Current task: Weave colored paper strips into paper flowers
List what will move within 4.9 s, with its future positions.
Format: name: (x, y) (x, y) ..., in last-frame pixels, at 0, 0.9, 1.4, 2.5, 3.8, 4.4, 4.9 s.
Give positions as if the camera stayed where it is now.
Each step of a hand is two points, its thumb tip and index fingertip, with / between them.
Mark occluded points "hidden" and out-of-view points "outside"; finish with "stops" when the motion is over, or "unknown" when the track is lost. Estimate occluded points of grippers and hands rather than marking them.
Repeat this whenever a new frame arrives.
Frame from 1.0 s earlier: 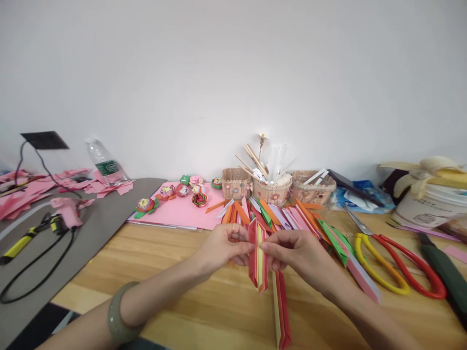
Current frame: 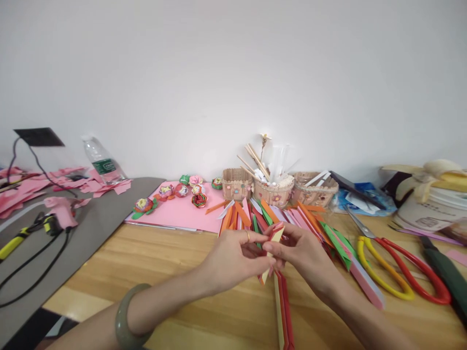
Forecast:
yellow and red folded paper strips: (271, 251) (266, 245) (264, 240) (265, 254) (250, 234) (243, 232) (255, 250)
red and yellow folded paper piece: (283, 311) (283, 311) (283, 311) (283, 311) (283, 311) (281, 321) (262, 257)
left hand: (276, 260)/(283, 259) (279, 236)/(279, 239) (273, 229)/(274, 232) (278, 237)/(285, 251) (254, 215)/(262, 224) (249, 217)/(252, 225) (262, 233)/(269, 241)
right hand: (260, 245)/(265, 241) (264, 266)/(271, 202) (265, 283)/(271, 201) (270, 225)/(272, 228) (263, 262)/(252, 243) (288, 290)/(281, 311) (274, 252)/(261, 251)

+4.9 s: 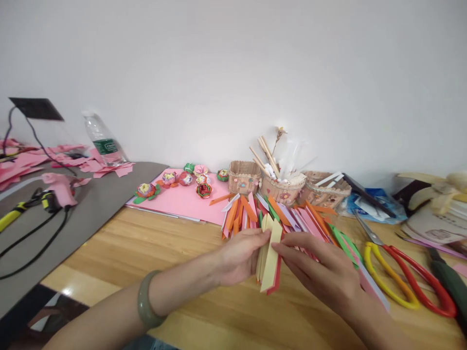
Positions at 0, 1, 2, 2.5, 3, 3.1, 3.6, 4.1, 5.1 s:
yellow and red folded paper strips: (265, 248) (273, 232) (276, 236) (277, 237) (278, 237) (279, 241) (281, 238) (273, 242) (263, 282)
left hand: (273, 231)/(281, 241) (290, 239)/(285, 248) (283, 243)/(285, 249) (281, 241)/(281, 240) (282, 247)/(283, 253) (284, 251)/(286, 261) (287, 263)/(286, 262) (278, 252)/(276, 265) (250, 283)/(253, 281)
right hand: (287, 253)/(272, 251) (284, 231)/(282, 231) (290, 240)/(278, 231) (283, 239)/(269, 230) (277, 241)/(265, 226) (277, 245)/(267, 235) (292, 235)/(291, 236) (290, 247)/(272, 237) (287, 291)/(266, 274)

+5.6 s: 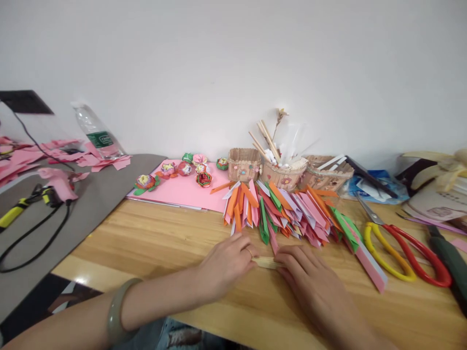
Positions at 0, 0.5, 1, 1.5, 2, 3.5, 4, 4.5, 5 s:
yellow and red folded paper strips: (266, 262) (261, 262) (269, 262) (282, 267) (286, 278) (279, 221) (284, 225) (300, 266) (317, 295)
left hand: (255, 262)/(254, 259) (257, 265)/(254, 255) (255, 260)/(255, 261) (266, 267)/(264, 270) (293, 297)/(296, 294) (286, 211)/(284, 227) (296, 227)/(291, 238) (309, 272)/(284, 286) (327, 291)/(297, 310)
right hand: (281, 267)/(274, 265) (280, 267)/(268, 263) (284, 265)/(273, 258) (286, 271)/(276, 260) (291, 276)/(302, 312) (275, 243)/(280, 219) (307, 222)/(293, 202) (303, 261)/(296, 270) (343, 290)/(327, 269)

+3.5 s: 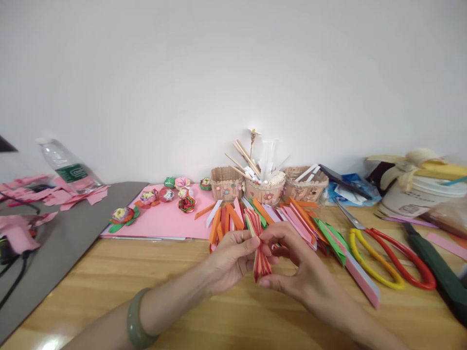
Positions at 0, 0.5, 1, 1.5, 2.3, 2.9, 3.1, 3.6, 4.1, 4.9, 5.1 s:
yellow and red folded paper strips: (258, 248) (263, 252) (285, 298) (307, 331) (259, 268) (263, 263) (262, 263) (265, 260) (263, 247) (248, 205) (245, 202)
left hand: (262, 238)/(265, 252) (274, 254)/(273, 265) (293, 306)/(273, 325) (313, 327)/outside (265, 273)/(260, 295) (268, 269)/(270, 287) (270, 268)/(270, 287) (272, 266)/(272, 284) (271, 250)/(268, 267) (251, 207)/(252, 224) (247, 205)/(252, 217)
right hand: (256, 275)/(259, 246) (281, 250)/(270, 224) (287, 293)/(283, 302) (333, 318)/(315, 292) (322, 280)/(316, 287) (375, 235)/(364, 230) (396, 231)/(382, 213) (341, 271)/(322, 271) (354, 207)/(346, 207) (266, 215)/(263, 231) (252, 213)/(254, 229)

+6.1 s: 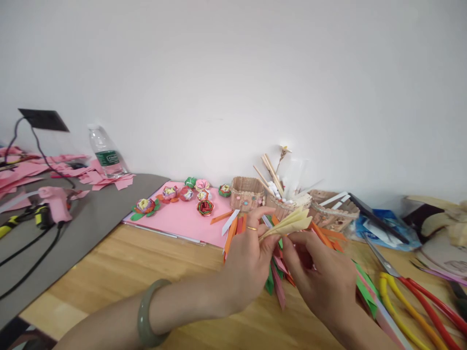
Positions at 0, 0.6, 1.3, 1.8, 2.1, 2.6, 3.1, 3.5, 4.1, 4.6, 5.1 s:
yellow and red folded paper strips: (285, 226) (286, 223) (284, 224) (291, 229) (310, 267) (287, 249) (271, 224) (268, 219) (292, 266) (278, 226) (276, 220)
left hand: (276, 231)/(275, 213) (275, 228)/(275, 212) (278, 220)/(273, 234) (286, 220)/(274, 233) (303, 252)/(285, 261) (280, 241)/(277, 253) (266, 218)/(261, 229) (264, 214)/(258, 227) (281, 252)/(274, 260) (268, 218)/(264, 231) (271, 213)/(270, 228)
right hand: (283, 238)/(286, 248) (282, 233)/(278, 243) (279, 232)/(278, 249) (287, 242)/(277, 251) (295, 235)/(293, 249) (294, 237)/(296, 256) (283, 247)/(267, 240) (283, 245)/(269, 239) (294, 237)/(291, 251) (291, 253)/(270, 245) (288, 240)/(275, 235)

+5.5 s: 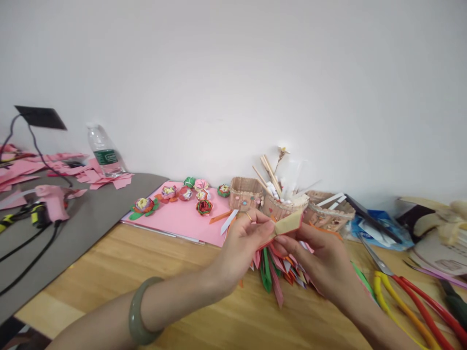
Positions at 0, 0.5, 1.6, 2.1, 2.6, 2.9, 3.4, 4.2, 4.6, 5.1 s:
yellow and red folded paper strips: (283, 227) (276, 236) (278, 222) (276, 225) (274, 231) (272, 232) (277, 242) (283, 226) (285, 223) (274, 232)
thin binding wire: hidden hidden (277, 222) (276, 223) (275, 228) (276, 230) (280, 237) (284, 231) (286, 228) (275, 232)
left hand: (280, 220)/(273, 230) (278, 224)/(275, 227) (278, 222)/(275, 219) (276, 225)/(280, 213) (280, 226)/(280, 225) (279, 227)/(280, 229) (286, 236)/(281, 233) (283, 237)/(283, 228) (263, 222)/(266, 221) (281, 234)/(278, 222)
right hand: (277, 233)/(277, 247) (287, 238)/(271, 231) (291, 234)/(281, 229) (293, 238)/(284, 229) (294, 230)/(286, 225) (302, 252)/(293, 248) (304, 257)/(284, 243) (295, 234)/(286, 241) (296, 226)/(294, 236) (286, 232)/(283, 239)

